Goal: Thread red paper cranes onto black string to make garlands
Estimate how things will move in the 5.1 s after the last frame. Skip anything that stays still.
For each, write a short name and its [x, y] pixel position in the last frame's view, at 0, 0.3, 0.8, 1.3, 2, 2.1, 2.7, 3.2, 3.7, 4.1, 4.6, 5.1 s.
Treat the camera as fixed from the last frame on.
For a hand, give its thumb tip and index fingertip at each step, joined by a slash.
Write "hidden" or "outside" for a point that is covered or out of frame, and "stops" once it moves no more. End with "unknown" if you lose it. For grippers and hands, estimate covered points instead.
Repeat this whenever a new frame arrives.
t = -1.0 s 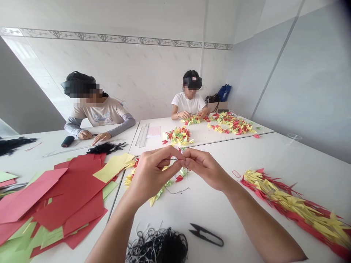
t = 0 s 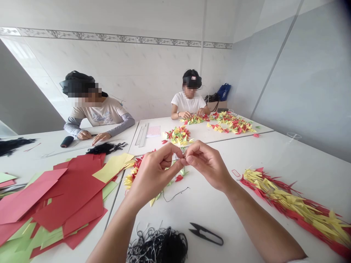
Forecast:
long metal needle: [180, 159] [180, 159] [182, 155] [192, 145] [216, 133] [244, 127] [293, 114] [279, 114] [257, 126] [256, 124] [251, 120] [231, 131]
length of black string: [167, 199] [167, 199] [171, 194] [170, 194] [187, 145] [190, 139] [217, 148] [242, 179] [237, 181] [239, 182] [240, 188] [238, 188]
left hand: [184, 160]/[180, 162] [179, 161]/[177, 164] [180, 158]/[179, 163] [173, 157]/[175, 162] [158, 148]/[158, 154] [148, 144]/[147, 151] [138, 155]/[136, 158] [150, 171]/[154, 170] [193, 158]/[190, 148] [168, 153]/[170, 154] [174, 160]/[173, 159] [165, 148]/[166, 148]
right hand: [188, 158]/[189, 162] [186, 159]/[187, 160] [187, 155]/[185, 153] [210, 139]/[208, 145] [213, 133]/[211, 140] [239, 121]/[232, 128] [288, 115]/[296, 116] [272, 114]/[282, 110] [265, 112]/[257, 124] [261, 113]/[253, 126] [251, 117]/[245, 127] [232, 125]/[230, 131]

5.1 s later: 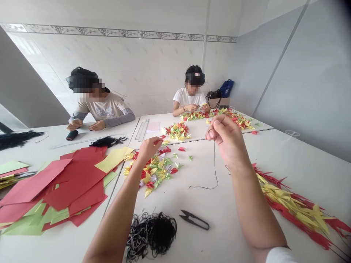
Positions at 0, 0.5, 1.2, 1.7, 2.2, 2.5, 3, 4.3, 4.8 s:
long metal needle: [214, 126] [180, 139] [174, 141] [172, 141] [172, 141] [173, 141] [171, 142] stops
length of black string: [216, 177] [191, 175] [187, 174] [186, 174] [185, 174] [185, 175] [184, 177] stops
red paper crane: [162, 137] [151, 139] [161, 144] [161, 145] [161, 144] [163, 145] [167, 142] [168, 145] [168, 147]
left hand: [161, 142]/[162, 143] [152, 139]/[156, 140] [160, 140]/[164, 142] [160, 142]/[166, 143] [161, 142]/[166, 143] [162, 143]/[167, 143] [163, 144]/[162, 138] [162, 145]/[167, 145] [162, 147]/[164, 148]
right hand: [213, 120]/[214, 126] [186, 141]/[186, 143] [184, 143]/[177, 145] [182, 144]/[176, 147] [183, 144]/[176, 148] [182, 145]/[176, 149] [179, 146]/[173, 149] [177, 147]/[174, 152] [176, 148]/[172, 152]

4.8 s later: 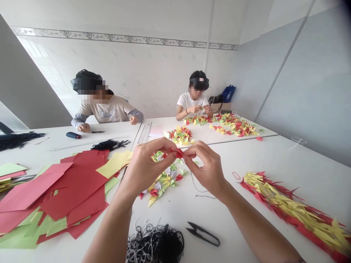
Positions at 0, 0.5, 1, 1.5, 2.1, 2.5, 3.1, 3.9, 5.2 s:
left hand: [173, 153]/[176, 155] [178, 156]/[180, 160] [177, 155]/[182, 157] [175, 153]/[181, 154] [173, 151]/[175, 150] [180, 152]/[180, 147] [179, 149]/[177, 150] [176, 148]/[176, 149] [180, 151]/[182, 155]
right hand: [188, 155]/[184, 158] [183, 159]/[181, 157] [186, 154]/[186, 156] stops

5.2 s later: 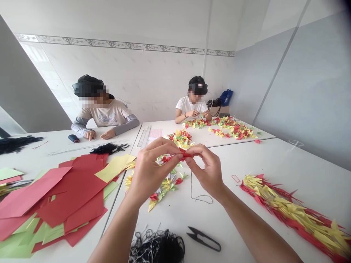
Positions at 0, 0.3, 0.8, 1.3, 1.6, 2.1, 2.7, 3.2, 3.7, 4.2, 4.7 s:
long metal needle: [182, 152] [151, 147] [64, 133] [150, 157] [153, 164] [167, 156] [184, 153] [185, 154] [185, 154] [184, 154] [182, 155]
length of black string: [192, 196] [196, 169] [154, 153] [162, 201] [155, 212] [162, 209] [172, 205] [173, 205] [172, 205] [172, 205] [170, 207]
red paper crane: [185, 155] [187, 151] [202, 154] [196, 187] stops
red paper crane: hidden [178, 182] [178, 182] [178, 182] [177, 183] [182, 158] [196, 147] [197, 148] [196, 148] [196, 148] [189, 153]
left hand: [180, 155]/[182, 158] [123, 130]/[133, 138] [65, 127]/[82, 138] [154, 157]/[151, 172] [156, 165]/[160, 172] [161, 161]/[164, 167] [177, 158]/[185, 159] [177, 159]/[184, 159] [177, 159]/[184, 159] [177, 159]/[184, 158] [178, 158]/[184, 153]
right hand: [187, 158]/[186, 157] [191, 153]/[188, 153] [205, 154]/[202, 156] [198, 167]/[195, 172] [177, 183]/[179, 184] [182, 156]/[183, 158] [190, 151]/[194, 152] [190, 151]/[195, 155] [190, 150]/[194, 154] [189, 151]/[194, 155] [194, 156]/[186, 152]

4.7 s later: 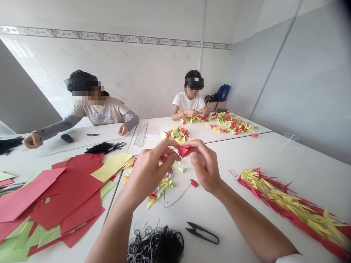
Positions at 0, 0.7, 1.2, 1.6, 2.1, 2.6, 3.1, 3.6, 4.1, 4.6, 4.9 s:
long metal needle: [178, 153] [181, 154] [217, 140] [277, 126] [210, 151] [190, 154] [186, 157] [181, 158] [181, 158] [177, 158] [175, 157]
length of black string: [167, 207] [164, 211] [185, 160] [217, 152] [210, 178] [199, 185] [196, 184] [192, 185] [192, 185] [192, 183] [194, 180]
red paper crane: [194, 183] [194, 183] [194, 183] [201, 186] [209, 188] [215, 189] stops
red paper crane: [185, 150] [179, 157] [179, 165] [181, 171] [204, 170] [202, 170] [201, 171] hidden hidden hidden hidden
red paper crane: hidden hidden hidden hidden hidden hidden hidden [142, 162] [143, 162] [152, 152] [158, 157]
left hand: [174, 156]/[180, 151] [176, 159]/[178, 157] [175, 165]/[178, 169] [177, 169]/[181, 172] [169, 169]/[175, 168] [144, 163]/[147, 161] [131, 167]/[133, 165] [138, 170]/[138, 167] [139, 165]/[138, 166] [148, 150]/[152, 150] [155, 152]/[161, 155]
right hand: [190, 153]/[182, 150] [181, 158]/[178, 161] [237, 133]/[238, 138] [295, 122]/[294, 126] [212, 150]/[213, 156] [195, 160]/[198, 163] [191, 159]/[193, 164] [189, 163]/[193, 167] [188, 163]/[193, 168] [185, 158]/[184, 163] [182, 156]/[181, 160]

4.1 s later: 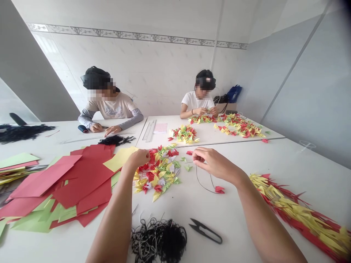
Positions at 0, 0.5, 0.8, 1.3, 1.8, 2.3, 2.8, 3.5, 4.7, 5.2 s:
long metal needle: [190, 155] [186, 154] [184, 153] [185, 146] [185, 147] [187, 146] [187, 147] [176, 164] [172, 205] [188, 178]
length of black string: [199, 182] [200, 179] [202, 177] [204, 178] [206, 179] [206, 179] [205, 180] [200, 200] [208, 196] [192, 191]
red paper crane: [151, 156] [161, 146] [167, 152] [173, 153] [172, 152] [174, 153] [153, 152] hidden [159, 177] [175, 180]
left hand: [147, 158]/[146, 160] [158, 145]/[161, 144] [165, 147]/[170, 150] [171, 151]/[179, 150] [172, 153]/[182, 149] [173, 155]/[184, 151] [153, 155]/[155, 152] [123, 191]/[126, 192] [163, 177]/[164, 175] [177, 183]/[178, 183]
right hand: [197, 160]/[201, 165] [194, 155]/[192, 159] [192, 153]/[190, 156] [192, 151]/[189, 155] [193, 150]/[190, 154] [192, 150]/[190, 154] [197, 148]/[196, 152] [184, 163]/[183, 167] [178, 203]/[177, 206] [192, 178]/[192, 181]

